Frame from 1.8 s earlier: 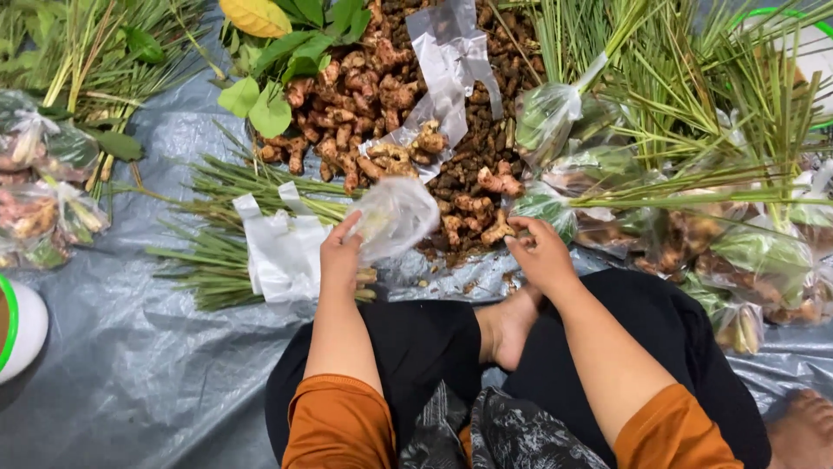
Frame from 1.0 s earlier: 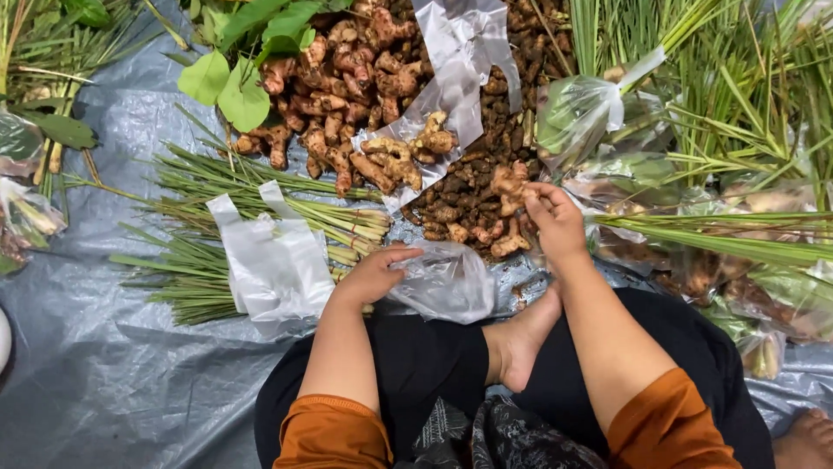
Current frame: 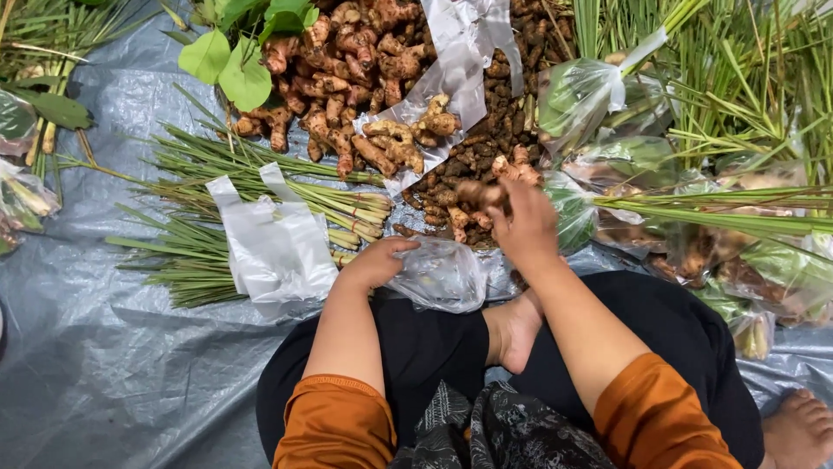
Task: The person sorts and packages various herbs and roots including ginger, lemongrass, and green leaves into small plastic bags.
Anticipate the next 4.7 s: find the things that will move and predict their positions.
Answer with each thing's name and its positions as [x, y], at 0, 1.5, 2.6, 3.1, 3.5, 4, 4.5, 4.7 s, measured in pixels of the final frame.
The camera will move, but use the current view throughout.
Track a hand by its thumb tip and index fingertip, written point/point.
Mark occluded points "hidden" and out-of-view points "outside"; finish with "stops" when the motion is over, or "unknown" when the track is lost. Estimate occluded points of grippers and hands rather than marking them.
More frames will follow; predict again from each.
clear plastic bag: [439, 274] [444, 252] [430, 259] [431, 257] [428, 257] [428, 257] [443, 255] [445, 254]
small reddish-brown root piece: [479, 194] [434, 259] stops
large yellowish ginger piece: [394, 142] [394, 142] [394, 142] [394, 142] [394, 142] [393, 141] [437, 109] [472, 139]
left hand: [395, 263]/[419, 246] [410, 259]/[422, 223] [405, 237]/[392, 213] [416, 254]/[405, 235] [416, 258]/[406, 243] [415, 258]/[408, 242] [414, 253]/[408, 239] [411, 253]/[407, 240]
right hand: [489, 210]/[500, 179] [448, 242]/[455, 256] [456, 241]/[455, 236] [406, 183]/[426, 166] [415, 157]/[425, 159] [413, 154]/[426, 154] [472, 116]/[483, 113] [514, 142]/[524, 142]

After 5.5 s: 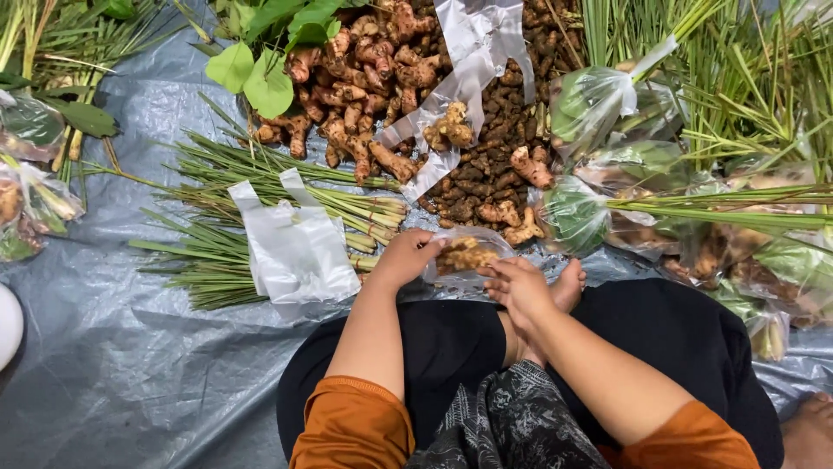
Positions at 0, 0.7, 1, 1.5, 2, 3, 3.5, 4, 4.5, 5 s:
clear plastic bag: [469, 258] [470, 255] [483, 261] [475, 272] [476, 266] [448, 271] stops
large yellowish ginger piece: [469, 257] [466, 252] [476, 259] [464, 266] [469, 260] [452, 262] stops
stack of white plastic bags: [297, 249] [297, 249] [297, 249] [297, 249] [297, 249] [297, 249] [305, 260] [209, 241] [281, 253] [271, 241]
left hand: [439, 245]/[437, 254] [431, 240]/[427, 255] [438, 255]/[441, 255] [443, 257]/[445, 240] [451, 274]/[459, 263] [281, 232]/[269, 227] [299, 251]/[238, 253] [196, 263]/[177, 273] [251, 256]/[223, 299] [244, 246]/[195, 263]
right hand: [494, 259]/[502, 262] [506, 252]/[511, 256] [526, 253]/[541, 238] [518, 263]/[519, 249] [510, 239]/[506, 225] [526, 236]/[521, 225] [513, 254]/[508, 251] [535, 241]/[522, 239] [524, 234]/[512, 234] [488, 348]/[457, 349]

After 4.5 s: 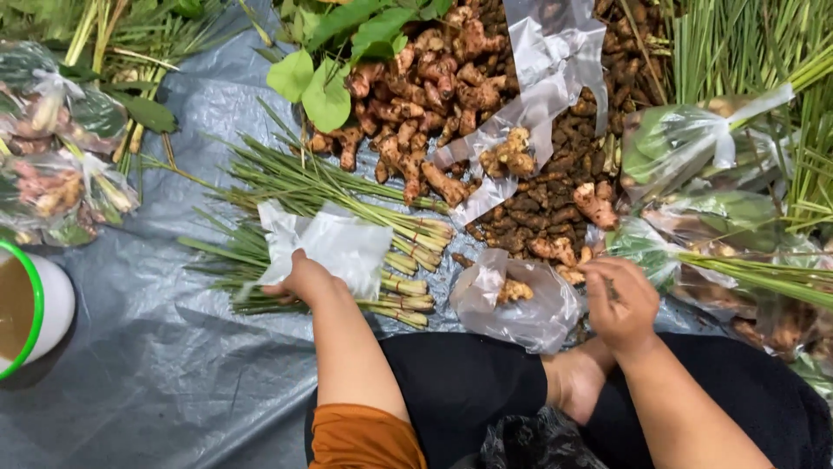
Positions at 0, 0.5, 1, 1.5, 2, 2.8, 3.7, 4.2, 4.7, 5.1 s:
stack of white plastic bags: [328, 250] [328, 239] [330, 227] [269, 187] stops
sprig of broad dark green leaves: [371, 23] [371, 23] [371, 23] [371, 23] [273, 121] [237, 230] [232, 238] [236, 226] [217, 237] [194, 244]
left hand: [296, 246]/[264, 285] [293, 239]/[244, 250] [317, 234]/[282, 226] [334, 222]/[334, 214] [372, 206]/[355, 185] [334, 238]/[337, 226] [326, 247]/[325, 238] [328, 243]/[326, 236] [309, 254]/[315, 242] [303, 261]/[292, 247]
right hand: [597, 267]/[580, 265] [557, 399]/[523, 396] [430, 121]/[427, 117] [444, 35]/[448, 34] [380, 200]/[382, 200] [326, 83]/[336, 80] [306, 131]/[308, 127] [300, 104]/[312, 68] [311, 114]/[316, 80] [271, 125]/[271, 101]

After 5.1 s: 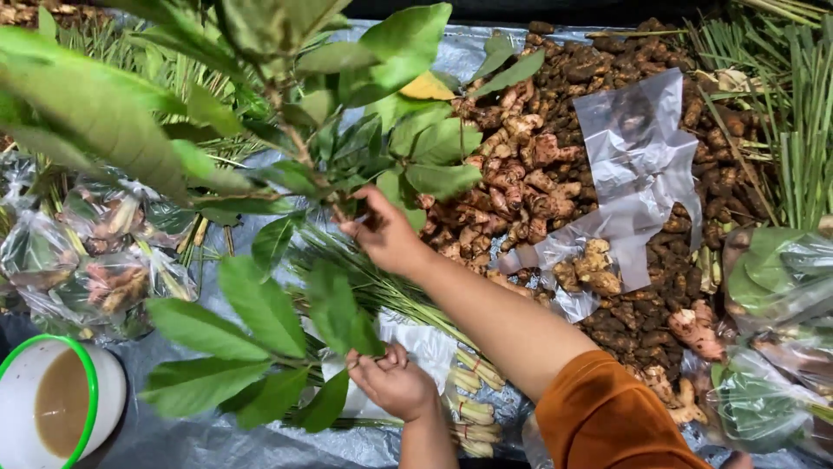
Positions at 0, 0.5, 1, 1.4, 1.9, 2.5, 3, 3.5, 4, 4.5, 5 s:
sprig of broad dark green leaves: [260, 349] [247, 355] [286, 383] [401, 69] [446, 49] [481, 78] stops
woody branch with pale green leaves: [267, 104] [153, 201] [269, 238] [272, 246] [277, 242] [283, 246] [296, 185] [453, 171] [540, 159] [561, 178] [632, 204]
left hand: [365, 363]/[354, 346] [371, 349]/[376, 335] [370, 336]/[351, 328] [378, 331]/[368, 319] [377, 326]/[370, 316] [370, 321]/[379, 304] [395, 305]/[411, 299] [453, 306]/[462, 304] [471, 308]/[466, 298] stops
right hand: [345, 228]/[346, 205] [341, 344]/[324, 301] [371, 307]/[356, 301] [385, 166]/[375, 156] [429, 119]/[437, 103] [475, 186]/[490, 145] [500, 326]/[486, 313] [548, 365]/[533, 353] [584, 351]/[580, 337] [592, 328]/[580, 315] [554, 259]/[539, 238]

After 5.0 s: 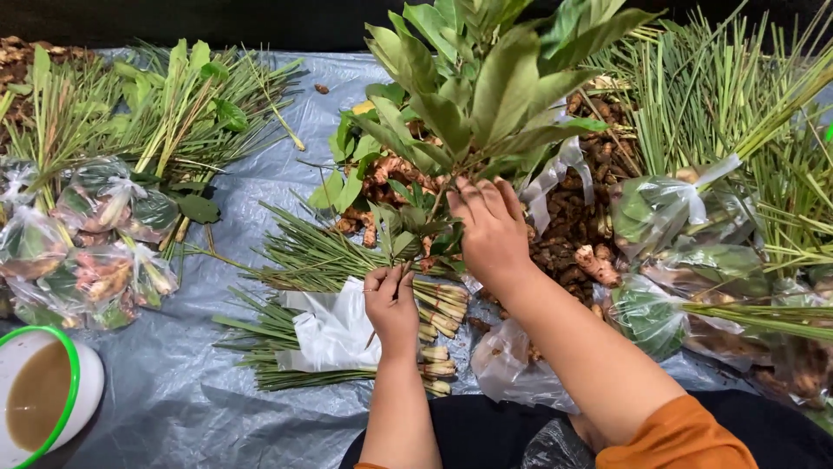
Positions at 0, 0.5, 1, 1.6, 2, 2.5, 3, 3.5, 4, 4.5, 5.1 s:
woody branch with pale green leaves: [469, 117] [488, 117] [471, 111] [497, 121] [495, 118] [483, 108] [413, 95] [481, 79] [506, 95] [498, 110] [473, 103]
small sprig of pale green leaves: hidden hidden hidden [565, 235] [543, 239] [466, 294] [523, 302] [566, 197] [630, 187] [627, 177] [555, 208]
left hand: [411, 271]/[401, 265] [411, 272]/[405, 267] [407, 272]/[398, 267] [411, 273]/[399, 267] [417, 274]/[405, 268] [429, 281]/[418, 272] [419, 267]/[410, 259] [433, 275]/[438, 279] [434, 283]/[438, 287] [432, 284]/[439, 286] [447, 276]/[453, 270]
right hand: [461, 206]/[448, 189] [450, 205]/[451, 201] [466, 206]/[446, 193] [464, 175]/[478, 198] [467, 181]/[471, 200] [471, 196]/[468, 213] [512, 195]/[520, 186] [583, 131]/[572, 132] [515, 171]/[505, 173] [512, 201]/[522, 210] [514, 170]/[515, 188]

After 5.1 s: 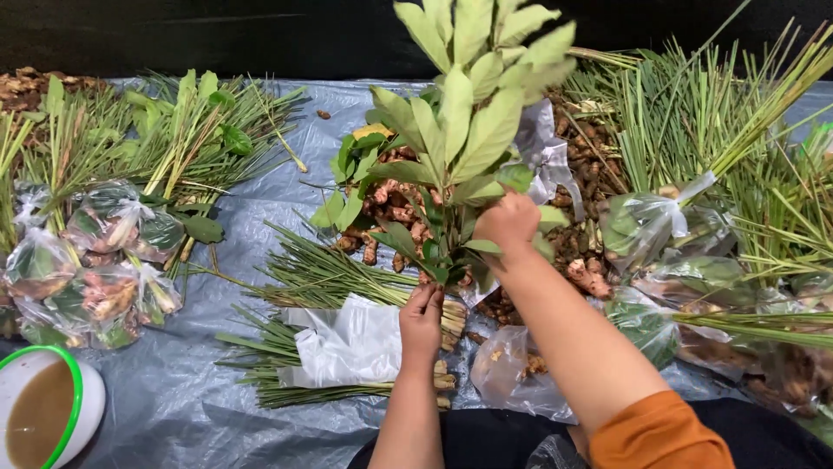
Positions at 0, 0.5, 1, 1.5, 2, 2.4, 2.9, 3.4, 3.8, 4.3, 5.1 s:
clear plastic bag: [518, 373] [518, 373] [518, 373] [518, 373] [518, 373] [518, 373] [518, 373] [518, 373] [499, 359] [496, 366] [504, 388]
woody branch with pale green leaves: [462, 130] [345, 115] [320, 81] [341, 133] [351, 164] stops
small sprig of pale green leaves: [540, 228] [503, 214] [688, 344] [639, 368] [603, 390] [608, 421] [605, 403] [604, 356] [614, 375] [625, 387] [625, 387]
left hand: [439, 293]/[444, 287] [399, 296]/[409, 290] [341, 221]/[329, 216] [353, 235]/[336, 221] [470, 331]/[477, 320] [602, 380]/[587, 363] outside/[626, 420] [584, 465]/[565, 392] [486, 352]/[454, 331] [457, 350]/[461, 343] [464, 367]/[475, 377]
right hand: [501, 193]/[502, 209] [547, 142]/[538, 149] [757, 332]/[757, 333] [679, 349]/[691, 339] [659, 326]/[659, 324] [708, 359]/[691, 355] [686, 385]/[643, 373] [569, 406]/[563, 391] [559, 380]/[554, 365] [520, 366]/[502, 349] [486, 390]/[479, 381]

